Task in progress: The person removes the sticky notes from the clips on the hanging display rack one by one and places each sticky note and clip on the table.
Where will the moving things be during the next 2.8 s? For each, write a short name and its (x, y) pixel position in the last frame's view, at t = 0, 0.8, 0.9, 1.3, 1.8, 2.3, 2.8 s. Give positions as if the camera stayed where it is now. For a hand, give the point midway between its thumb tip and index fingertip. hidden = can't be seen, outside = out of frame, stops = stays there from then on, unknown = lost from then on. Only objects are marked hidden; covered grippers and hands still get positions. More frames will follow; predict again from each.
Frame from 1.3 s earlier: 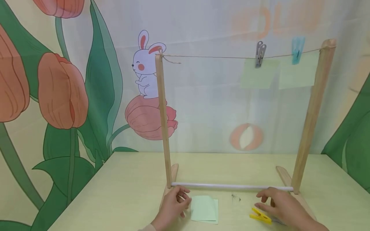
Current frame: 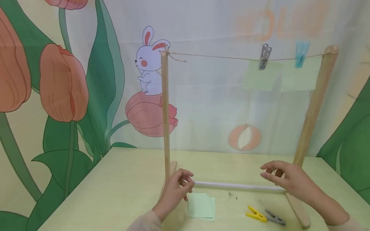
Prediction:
left hand: (194, 174) (201, 156) (203, 154) (209, 145) (214, 132) (221, 114) (229, 104)
right hand: (255, 168) (259, 147) (260, 145) (263, 135) (268, 119) (274, 95) (273, 67)

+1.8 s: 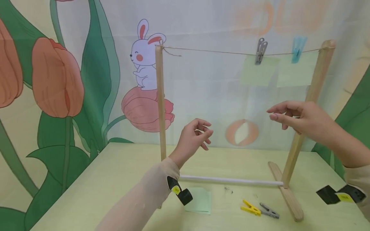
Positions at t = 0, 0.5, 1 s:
left hand: (210, 128) (217, 110) (225, 100)
right hand: (263, 115) (269, 91) (269, 62)

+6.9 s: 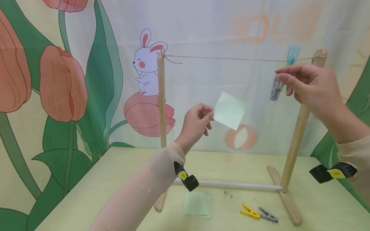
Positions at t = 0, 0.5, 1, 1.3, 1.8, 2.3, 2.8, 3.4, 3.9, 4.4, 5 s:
gray clothespin: (276, 87) (275, 103) (274, 117) (271, 125) (269, 134) (267, 144) (265, 154) (263, 166) (263, 178) (264, 187) (268, 197)
pale green sticky note: (230, 111) (230, 122) (228, 134) (224, 140) (221, 149) (218, 160) (214, 168) (211, 177) (208, 185) (203, 191) (198, 200)
left hand: (212, 113) (212, 122) (210, 130) (207, 136) (205, 143) (203, 152) (200, 159) (197, 166) (195, 173) (192, 178) (187, 185)
right hand: (269, 81) (267, 96) (266, 110) (264, 118) (262, 127) (259, 136) (257, 145) (256, 156) (255, 165) (254, 174) (256, 184)

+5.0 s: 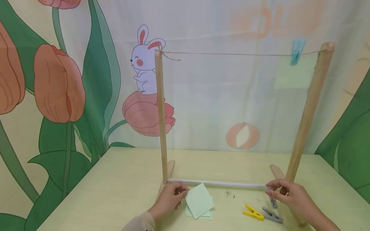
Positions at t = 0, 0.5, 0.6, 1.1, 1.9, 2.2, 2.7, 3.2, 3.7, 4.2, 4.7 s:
gray clothespin: (272, 198) (274, 201) (274, 202) (273, 204) (273, 203) (273, 202) (275, 202) (276, 203) (277, 206) stops
left hand: (188, 186) (187, 189) (187, 189) (187, 190) (187, 191) (188, 191) (188, 191) (187, 190) (186, 188) (191, 182) (205, 164)
right hand: (259, 184) (260, 189) (260, 189) (258, 193) (259, 196) (260, 197) (261, 197) (261, 194) (264, 187) (267, 175) (268, 157)

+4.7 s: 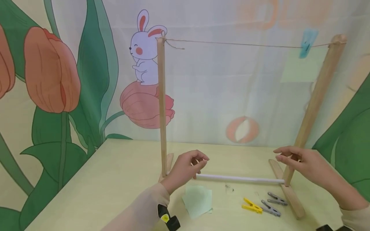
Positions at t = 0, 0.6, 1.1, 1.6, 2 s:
left hand: (206, 158) (222, 140) (233, 124) (246, 109) (259, 101)
right hand: (269, 152) (276, 132) (289, 104) (303, 80) (321, 48)

